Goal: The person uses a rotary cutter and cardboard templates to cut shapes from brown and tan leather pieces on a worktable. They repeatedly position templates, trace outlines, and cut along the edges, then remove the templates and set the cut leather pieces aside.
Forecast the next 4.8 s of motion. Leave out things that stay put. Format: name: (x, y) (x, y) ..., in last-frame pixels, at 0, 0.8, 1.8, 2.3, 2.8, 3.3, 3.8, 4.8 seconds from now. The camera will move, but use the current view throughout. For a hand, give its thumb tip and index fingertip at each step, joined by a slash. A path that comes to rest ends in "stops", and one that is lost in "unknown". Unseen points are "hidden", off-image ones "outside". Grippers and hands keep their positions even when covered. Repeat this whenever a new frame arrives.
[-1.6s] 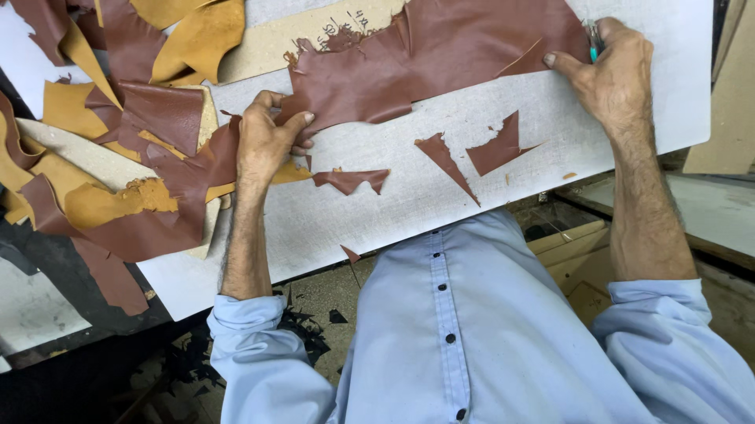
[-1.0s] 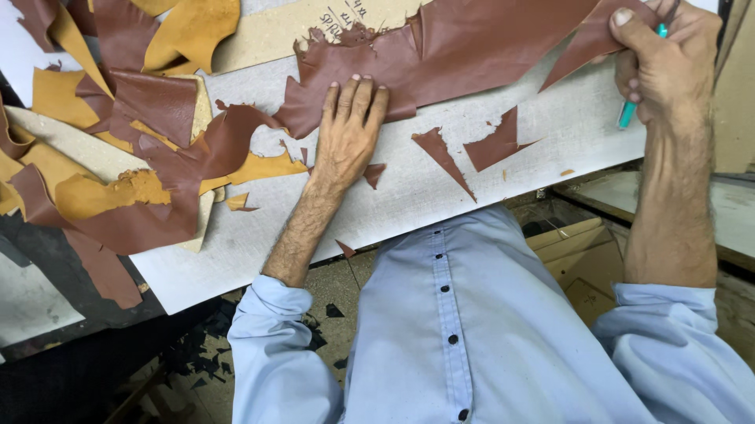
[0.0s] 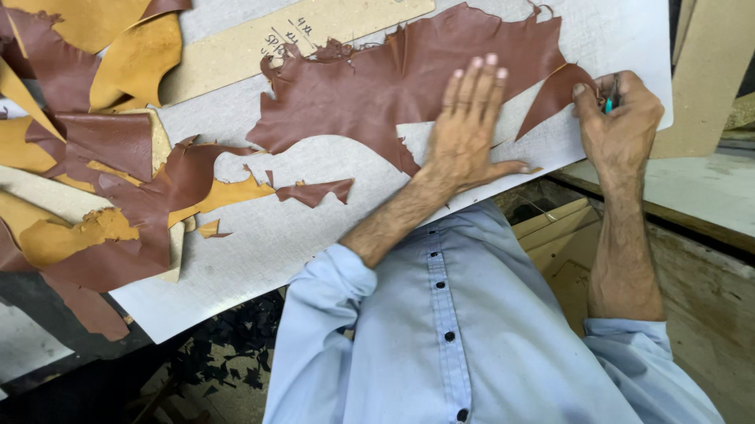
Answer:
large ragged brown leather piece: (413, 80) (411, 76) (405, 83) (407, 68) (407, 68) (407, 68) (407, 68) (415, 50)
long cardboard strip template: (269, 41) (269, 41) (269, 41) (329, 58) (381, 73) (426, 85) (415, 82) (408, 84)
teal-handled cutter: (611, 99) (530, 126) hidden hidden hidden (581, 41) (610, 24) (616, 100)
left hand: (527, 170)/(491, 72) (357, 154)/(286, 100) (354, 149)/(304, 102) (326, 147)/(273, 107) (306, 154)/(266, 123) (297, 146)/(274, 116) (290, 141)/(272, 111) (290, 141)/(270, 112)
right hand: (588, 90)/(593, 92) (500, 130)/(534, 82) unknown

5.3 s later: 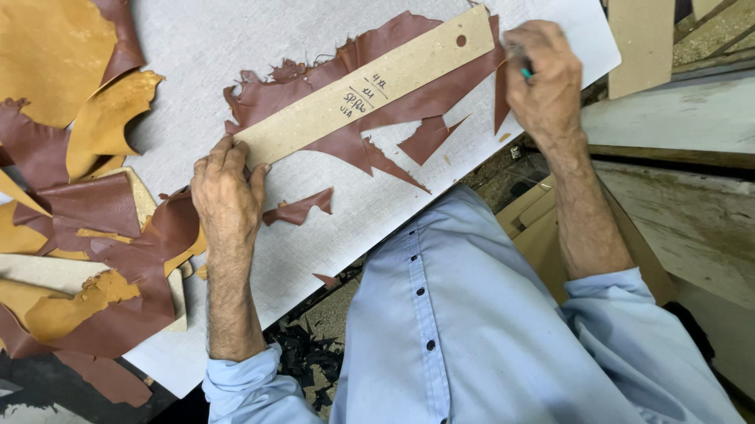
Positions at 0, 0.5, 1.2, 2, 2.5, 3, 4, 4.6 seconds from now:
long cardboard strip template: (366, 91) (365, 103) (372, 101) (387, 88) (389, 87) (376, 96) (375, 96) (397, 92)
teal-handled cutter: (524, 68) (512, 86) (509, 96) (529, 79) (524, 81) (557, 76) (516, 85) (340, 89)
left hand: (265, 170)/(242, 147) (260, 170)/(237, 147) (259, 174)/(238, 146) (266, 159)/(251, 133) (290, 152)/(284, 129) (386, 191)/(334, 119) (398, 184)/(349, 113) (416, 203)/(371, 140)
right hand: (516, 52)/(513, 41) (497, 77)/(497, 62) (507, 95)/(498, 72) (533, 79)/(520, 63) (529, 82)/(519, 62) (542, 81)/(553, 54) (511, 100)/(516, 84) (279, 122)/(258, 114)

